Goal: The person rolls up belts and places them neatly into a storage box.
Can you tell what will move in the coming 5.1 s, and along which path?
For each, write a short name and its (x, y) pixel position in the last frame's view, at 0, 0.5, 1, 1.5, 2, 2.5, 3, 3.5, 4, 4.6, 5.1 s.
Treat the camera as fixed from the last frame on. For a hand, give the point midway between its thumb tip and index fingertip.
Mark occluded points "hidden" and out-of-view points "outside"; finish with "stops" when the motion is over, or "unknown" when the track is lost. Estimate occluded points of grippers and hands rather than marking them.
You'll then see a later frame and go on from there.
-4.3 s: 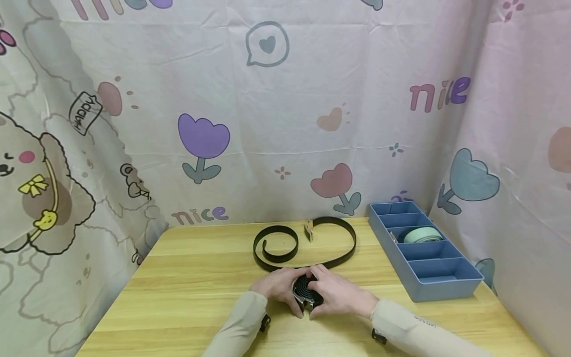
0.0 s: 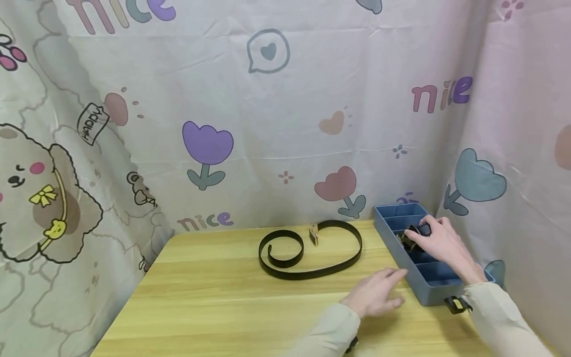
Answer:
black belt with silver buckle: (417, 236) (421, 247) (421, 255) (420, 255) (434, 253) stops
dark belt with gold buckle: (305, 274) (305, 274) (305, 274) (305, 274) (305, 274) (299, 271) (300, 277) (300, 278) (302, 285) (302, 297) (311, 288)
left hand: (404, 287) (421, 303) (419, 306) (406, 301) (366, 288) (326, 282) (288, 266) (277, 262) (281, 282) (285, 269) (276, 259)
right hand: (411, 229) (417, 242) (416, 249) (418, 243) (380, 254) (334, 268) (324, 274) (305, 280) (308, 290) (326, 299) (340, 289)

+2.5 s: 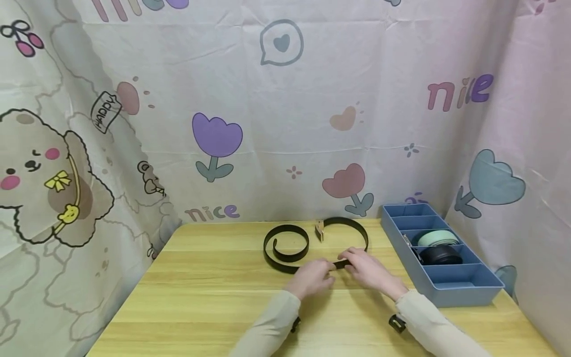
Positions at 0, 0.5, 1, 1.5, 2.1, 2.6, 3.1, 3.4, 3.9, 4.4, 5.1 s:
dark belt with gold buckle: (306, 268) (308, 272) (306, 273) (308, 281) (313, 294) (318, 290) (319, 295) (319, 296) (320, 298) (321, 301) (322, 306)
left hand: (330, 279) (292, 262) (282, 257) (285, 276) (290, 265) (281, 254) (291, 273) (291, 275) (294, 271) (293, 268) (292, 264)
right hand: (339, 265) (329, 271) (309, 276) (312, 286) (330, 296) (344, 287) (301, 269) (296, 272) (291, 276) (294, 276) (300, 262)

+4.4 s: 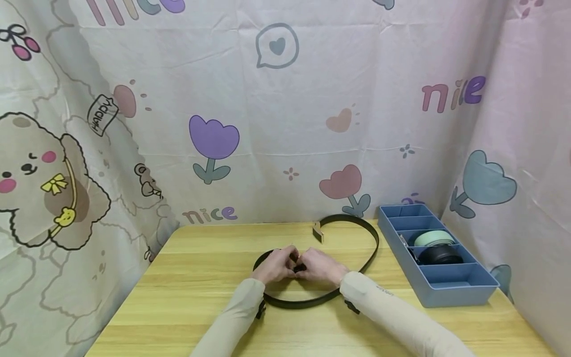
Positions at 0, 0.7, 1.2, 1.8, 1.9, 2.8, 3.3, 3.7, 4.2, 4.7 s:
dark belt with gold buckle: (317, 300) (319, 307) (320, 309) (319, 310) (320, 312) (329, 318) (328, 315) (332, 314) (344, 319) (372, 324)
left hand: (291, 269) (290, 265) (288, 264) (288, 266) (285, 264) (289, 261) (284, 259) (289, 264) (291, 268) (278, 268)
right hand: (292, 277) (298, 263) (295, 256) (293, 257) (293, 258) (287, 252) (286, 253) (285, 255) (287, 263) (309, 300)

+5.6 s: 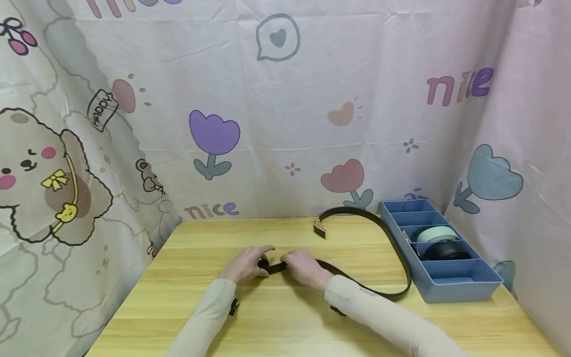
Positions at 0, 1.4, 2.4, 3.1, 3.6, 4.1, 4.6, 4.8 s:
dark belt with gold buckle: (393, 296) (393, 296) (398, 294) (400, 288) (401, 284) (401, 281) (401, 277) (401, 274)
left hand: (265, 264) (264, 280) (266, 284) (266, 287) stops
right hand: (279, 266) (263, 279) (263, 282) (263, 287) (266, 288) stops

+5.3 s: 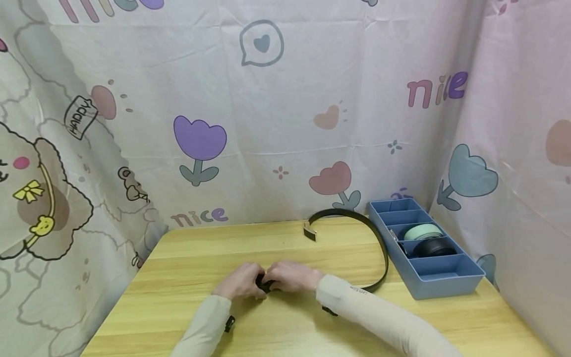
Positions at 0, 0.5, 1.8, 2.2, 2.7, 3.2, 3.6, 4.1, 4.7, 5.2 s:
dark belt with gold buckle: (386, 268) (384, 263) (376, 254) (373, 254) (372, 254) (368, 252) (358, 251) (354, 252) stops

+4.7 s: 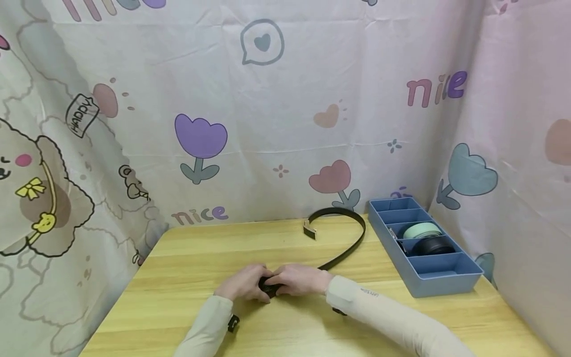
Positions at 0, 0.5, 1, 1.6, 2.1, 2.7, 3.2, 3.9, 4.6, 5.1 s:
dark belt with gold buckle: (352, 250) (350, 251) (351, 259) (357, 268) (356, 266) (354, 266) (355, 265) (352, 266) (348, 267) (347, 270)
right hand: (263, 294) (264, 296) (265, 298) (265, 297) (267, 297) (267, 298) (270, 298) (271, 303) (271, 306) (272, 307)

